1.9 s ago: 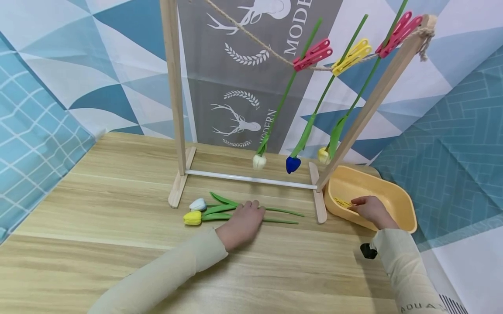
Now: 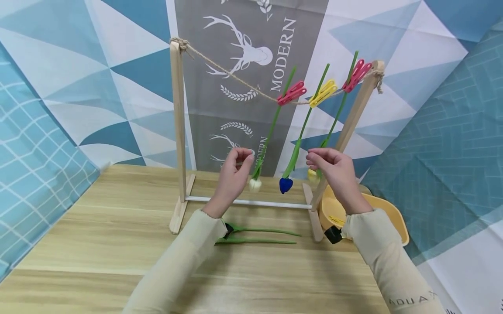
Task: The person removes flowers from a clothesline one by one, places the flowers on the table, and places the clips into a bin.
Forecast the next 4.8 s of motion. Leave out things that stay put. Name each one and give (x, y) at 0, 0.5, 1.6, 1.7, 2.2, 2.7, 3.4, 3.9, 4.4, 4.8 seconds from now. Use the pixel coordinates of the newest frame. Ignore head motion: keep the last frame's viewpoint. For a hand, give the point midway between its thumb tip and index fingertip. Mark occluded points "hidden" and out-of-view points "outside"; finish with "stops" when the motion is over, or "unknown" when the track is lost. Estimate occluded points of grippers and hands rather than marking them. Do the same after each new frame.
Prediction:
cream white tulip: (272, 129) (272, 129) (273, 126) (274, 127) (275, 129) (272, 129) (264, 140) (263, 167) (244, 205) (236, 218)
red clothespin: (292, 93) (292, 93) (292, 95) (291, 96) (291, 97) (294, 97) (317, 83) (336, 116) (350, 144) (354, 162)
left hand: (247, 155) (255, 143) (270, 125) (270, 127) (275, 131) (271, 132) (264, 143) (262, 172) (254, 205) (251, 218)
right hand: (305, 153) (304, 116) (295, 83) (295, 83) (294, 89) (298, 89) (327, 77) (344, 111) (358, 141) (358, 160)

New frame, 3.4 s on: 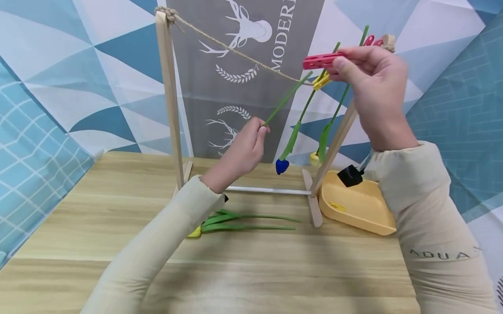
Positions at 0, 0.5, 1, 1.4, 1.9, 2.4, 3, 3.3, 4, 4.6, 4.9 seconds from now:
cream white tulip: (263, 126) (261, 155) (242, 193) (235, 206) (229, 213) (226, 224) (230, 235) stops
red clothespin: (322, 62) (340, 99) (354, 130) (357, 148) (353, 169) (345, 185) (340, 192) (340, 193) (336, 197) stops
left hand: (263, 130) (262, 160) (253, 195) (250, 207) (243, 216) (241, 228) (247, 241) stops
right hand: (334, 54) (351, 93) (364, 126) (362, 147) (358, 168) (349, 184) (344, 190) (343, 191) (339, 195) (338, 197) (337, 199)

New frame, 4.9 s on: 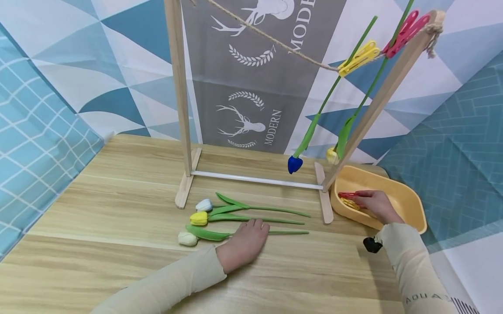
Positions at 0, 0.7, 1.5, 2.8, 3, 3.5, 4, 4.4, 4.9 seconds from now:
cream white tulip: (238, 234) (238, 238) (240, 237) (247, 243) stops
left hand: (257, 235) (256, 235) (255, 234) (274, 142) (283, 128) (301, 108) (319, 89) (327, 86) (339, 88)
right hand: (352, 198) (352, 202) (353, 203) (361, 143) (361, 128) (378, 68) (370, 46) (364, 43) (364, 47)

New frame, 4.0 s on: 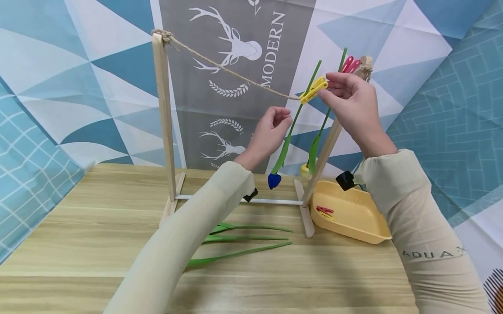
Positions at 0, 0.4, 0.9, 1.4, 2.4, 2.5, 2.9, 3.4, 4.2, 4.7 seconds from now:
dark blue tulip: (292, 126) (292, 126) (297, 129) (297, 131) (276, 128) (274, 131) (263, 154) (236, 188) (220, 227) (213, 243)
yellow clothespin: (314, 90) (313, 91) (314, 93) (316, 95) (333, 98) (336, 105) (336, 134) (333, 162) (336, 190) (328, 196)
left hand: (286, 114) (292, 112) (302, 113) (304, 115) (283, 124) (279, 130) (269, 156) (256, 186) (246, 229) (239, 244)
right hand: (320, 82) (315, 79) (316, 83) (319, 86) (339, 93) (341, 101) (340, 131) (338, 159) (341, 188) (332, 196)

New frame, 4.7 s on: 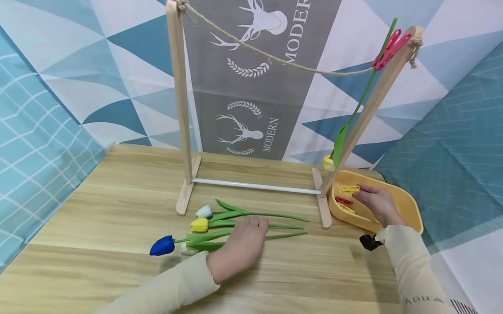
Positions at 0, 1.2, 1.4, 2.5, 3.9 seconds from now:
dark blue tulip: (228, 232) (226, 258) (228, 254) (233, 254) (251, 254)
left hand: (254, 234) (253, 265) (256, 262) (258, 256) (276, 198)
right hand: (356, 189) (349, 193) (350, 195) (348, 198) (386, 144)

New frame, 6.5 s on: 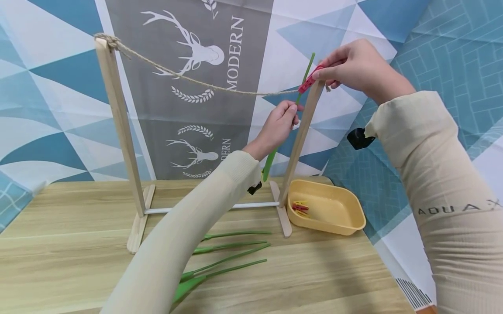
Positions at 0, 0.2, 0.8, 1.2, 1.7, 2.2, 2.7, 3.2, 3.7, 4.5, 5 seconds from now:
pale yellow tulip: (291, 118) (290, 118) (284, 118) (273, 133) (254, 159) (224, 188) (211, 203) (204, 216) (198, 240) (187, 277) (184, 300)
red clothespin: (310, 79) (311, 81) (316, 76) (330, 75) (327, 117) (318, 165) (315, 194) (316, 204) (316, 209) stops
left hand: (296, 108) (296, 108) (291, 112) (280, 129) (261, 157) (238, 185) (225, 205) (221, 216) (217, 243) (211, 278) (210, 302)
right hand: (312, 71) (313, 72) (323, 68) (340, 72) (333, 116) (321, 163) (318, 193) (319, 203) (316, 209) (315, 213) (314, 215)

